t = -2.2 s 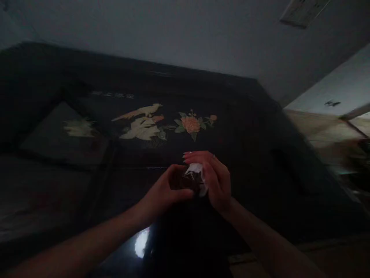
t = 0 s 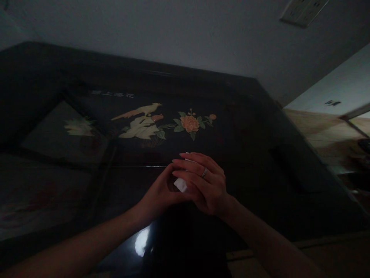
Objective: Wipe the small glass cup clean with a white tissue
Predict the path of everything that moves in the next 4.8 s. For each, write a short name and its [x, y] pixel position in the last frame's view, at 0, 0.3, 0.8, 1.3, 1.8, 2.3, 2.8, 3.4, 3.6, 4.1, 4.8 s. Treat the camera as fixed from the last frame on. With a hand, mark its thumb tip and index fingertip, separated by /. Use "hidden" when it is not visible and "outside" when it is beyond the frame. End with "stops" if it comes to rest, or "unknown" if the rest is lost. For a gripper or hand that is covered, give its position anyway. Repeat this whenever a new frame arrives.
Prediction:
small glass cup: [180, 181] [187, 177] [180, 179] [189, 176] [180, 180] [189, 175] [189, 164] [188, 157] [187, 156] [176, 167] [181, 173]
white tissue: [181, 185] [200, 172] [181, 180] [200, 166] [183, 180] [202, 166] [208, 162] [203, 168] [203, 167] [199, 165] [197, 181]
left hand: [198, 194]/[188, 170] [193, 193]/[187, 171] [195, 192]/[187, 171] [195, 193]/[187, 170] [198, 193]/[189, 174] [191, 190]/[191, 166] [182, 177]/[187, 156] [181, 165]/[178, 152] [178, 161]/[176, 155] [183, 173]/[184, 161] [180, 177]/[186, 167]
right hand: [186, 184]/[171, 177] [207, 155]/[187, 160] [189, 180]/[171, 170] [207, 153]/[187, 158] [188, 176]/[175, 175] [201, 152]/[190, 161] [214, 140]/[201, 147] [206, 147]/[201, 150] [204, 149]/[202, 149] [189, 166]/[187, 154] [205, 176]/[186, 154]

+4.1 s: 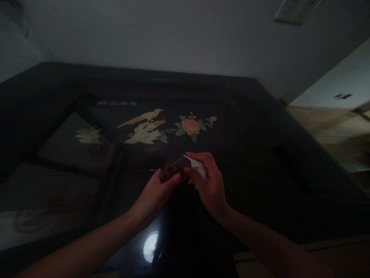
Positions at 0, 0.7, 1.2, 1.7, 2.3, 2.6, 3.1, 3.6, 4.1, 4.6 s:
small glass cup: [176, 169] [180, 175] [186, 177] [181, 179] [189, 173] [181, 168] [180, 177] [178, 177] [185, 174] [182, 176]
white tissue: [198, 167] [193, 181] [195, 174] [182, 172] [196, 164] [194, 166] [183, 167] [182, 163] [193, 162] [190, 166]
left hand: [182, 174]/[184, 163] [180, 179]/[185, 169] [189, 187]/[188, 163] [193, 189]/[192, 173] [187, 179]/[191, 169] [180, 171]/[187, 166] [190, 184]/[188, 172] [189, 182]/[188, 171] [191, 187]/[188, 165] [193, 189]/[188, 166]
right hand: [188, 168]/[186, 157] [201, 177]/[183, 157] [198, 158]/[181, 158] [184, 165]/[171, 166] [205, 148]/[197, 155] [200, 153]/[188, 150] [188, 166]/[178, 164] [183, 175]/[172, 168] [201, 156]/[186, 158] [195, 159]/[183, 159]

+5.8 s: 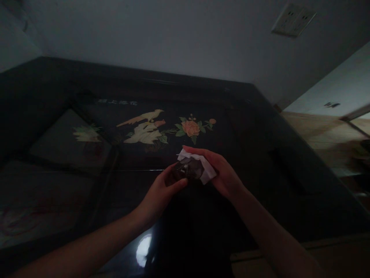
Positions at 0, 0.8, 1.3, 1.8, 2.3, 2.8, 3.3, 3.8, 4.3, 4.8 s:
small glass cup: [188, 170] [180, 176] [189, 172] [183, 173] [183, 173] [179, 175] [186, 174] [188, 175] [180, 172] [185, 172]
white tissue: [201, 164] [184, 167] [196, 161] [192, 170] [196, 169] [185, 172] [197, 166] [199, 165] [187, 170] [197, 170]
left hand: [188, 178]/[186, 163] [188, 180]/[186, 164] [188, 184]/[187, 165] [190, 184]/[184, 164] [189, 183]/[184, 162] [190, 185]/[184, 165] [192, 187]/[186, 165] [193, 190]/[186, 167] [187, 180]/[181, 164] [190, 185]/[183, 164]
right hand: [205, 150]/[188, 150] [189, 175]/[180, 156] [205, 156]/[189, 151] [196, 161]/[185, 155] [201, 158]/[188, 149] [186, 178]/[177, 159] [201, 158]/[187, 151] [202, 154]/[184, 153] [190, 173]/[183, 154] [202, 157]/[186, 155]

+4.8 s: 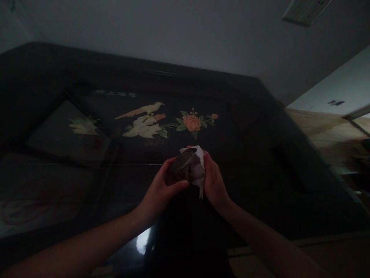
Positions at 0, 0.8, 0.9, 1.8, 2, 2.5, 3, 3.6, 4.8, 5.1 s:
white tissue: [198, 166] [199, 163] [195, 160] [191, 168] [198, 162] [192, 168] [202, 168] [199, 166] [189, 168] [202, 171]
left hand: [191, 181]/[184, 159] [193, 185]/[185, 160] [190, 180]/[183, 160] [193, 181]/[184, 163] [194, 185]/[184, 163] [192, 180]/[183, 162] [196, 190]/[186, 163] [196, 189]/[182, 164] [194, 185]/[180, 164] [197, 194]/[184, 166]
right hand: [204, 152]/[187, 150] [204, 150]/[187, 148] [198, 160]/[189, 144] [190, 169]/[185, 148] [201, 152]/[188, 145] [199, 164]/[186, 145] [205, 149]/[188, 147] [201, 151]/[186, 151] [187, 170]/[184, 149] [200, 149]/[185, 154]

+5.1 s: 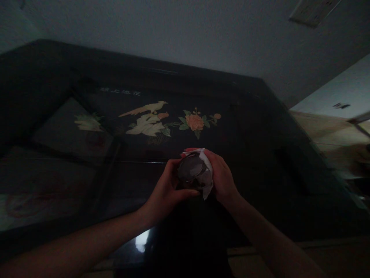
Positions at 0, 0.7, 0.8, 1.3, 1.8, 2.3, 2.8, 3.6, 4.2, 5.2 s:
small glass cup: [191, 171] [188, 168] [192, 170] [185, 166] [186, 164] [192, 166] [188, 167] [188, 169] [185, 166] [187, 169]
white tissue: [205, 170] [200, 169] [206, 169] [196, 165] [195, 165] [206, 163] [201, 167] [200, 171] [193, 174] [199, 172]
left hand: [200, 192]/[187, 165] [197, 186]/[185, 162] [199, 191]/[187, 163] [198, 184]/[185, 162] [197, 180]/[184, 158] [200, 186]/[186, 157] [198, 187]/[183, 158] [198, 190]/[182, 163] [197, 185]/[183, 162] [197, 189]/[185, 163]
right hand: [204, 148]/[188, 152] [204, 151]/[189, 147] [205, 146]/[188, 151] [196, 161]/[190, 144] [190, 164]/[189, 143] [211, 147]/[194, 142] [207, 149]/[190, 144] [203, 156]/[191, 145] [195, 172]/[190, 149] [203, 162]/[193, 141]

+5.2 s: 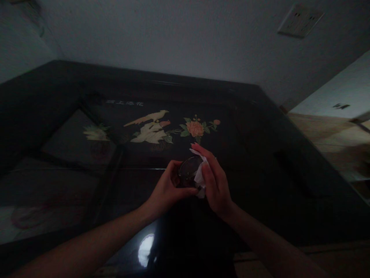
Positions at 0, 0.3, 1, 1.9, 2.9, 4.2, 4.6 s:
small glass cup: [190, 173] [196, 173] [192, 160] [184, 167] [186, 166] [186, 169] [189, 171]
white tissue: [200, 175] [207, 176] [207, 180] [200, 176] [200, 172] stops
left hand: [200, 191]/[187, 168] [198, 195]/[192, 168] [188, 172]/[179, 153] [196, 182]/[182, 154] [195, 186]/[183, 152] [196, 183]/[188, 161] [198, 189]/[187, 163]
right hand: [203, 165]/[194, 147] [206, 152]/[189, 153] [210, 152]/[202, 146] [204, 169]/[199, 148] [200, 168]/[197, 146] [202, 168]/[194, 150] [204, 159]/[193, 148]

